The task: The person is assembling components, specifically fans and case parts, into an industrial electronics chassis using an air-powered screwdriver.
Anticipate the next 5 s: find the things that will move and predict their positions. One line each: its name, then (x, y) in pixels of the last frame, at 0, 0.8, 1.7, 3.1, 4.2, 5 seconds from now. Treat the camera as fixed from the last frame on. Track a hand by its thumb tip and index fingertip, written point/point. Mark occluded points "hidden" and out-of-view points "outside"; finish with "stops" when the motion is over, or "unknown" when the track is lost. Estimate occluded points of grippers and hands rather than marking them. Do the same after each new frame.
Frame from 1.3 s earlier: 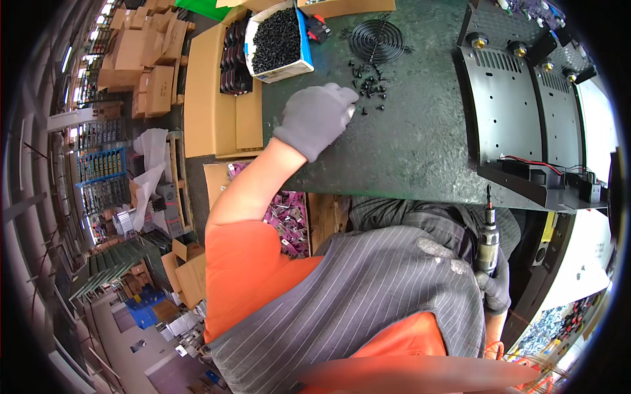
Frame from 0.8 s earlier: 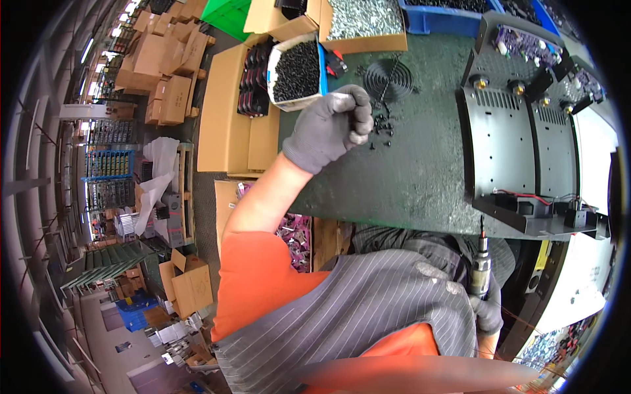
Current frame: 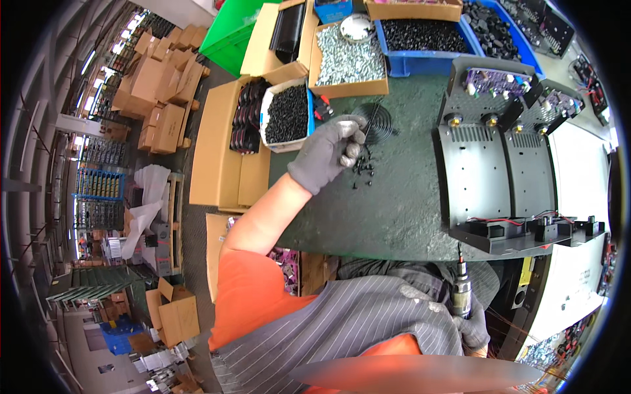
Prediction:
air-powered screwdriver: (461, 295) (461, 294) (458, 293) (462, 308) (485, 294) (498, 311)
left hand: (351, 125)/(365, 122) (343, 71)/(346, 65) (337, 159)/(332, 156) (462, 246)/(470, 244) (452, 214)/(483, 194) (485, 215)/(497, 177)
right hand: (453, 321)/(457, 291) (452, 321)/(456, 291) (447, 320)/(452, 292) (449, 342)/(455, 308) (471, 320)/(480, 288) (482, 335)/(493, 307)

